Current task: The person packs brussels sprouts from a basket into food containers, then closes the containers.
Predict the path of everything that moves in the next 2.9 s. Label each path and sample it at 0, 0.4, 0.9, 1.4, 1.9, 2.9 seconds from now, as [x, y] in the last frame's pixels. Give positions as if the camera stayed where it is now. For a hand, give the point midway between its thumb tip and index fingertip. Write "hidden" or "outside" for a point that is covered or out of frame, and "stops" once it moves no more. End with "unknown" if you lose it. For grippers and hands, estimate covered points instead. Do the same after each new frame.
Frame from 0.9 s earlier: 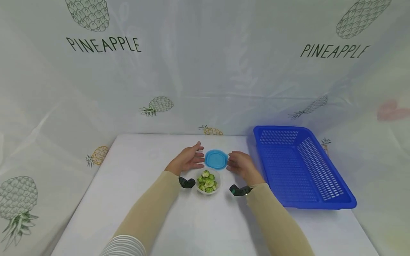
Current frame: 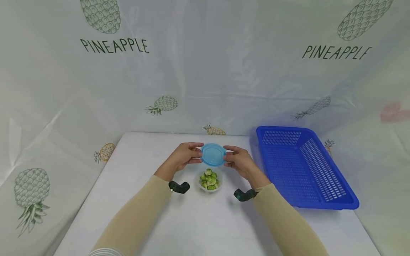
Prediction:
round light blue plastic lid: [213, 154] [209, 176] stops
left hand: [203, 151] [199, 172] stops
right hand: [225, 153] [221, 172] stops

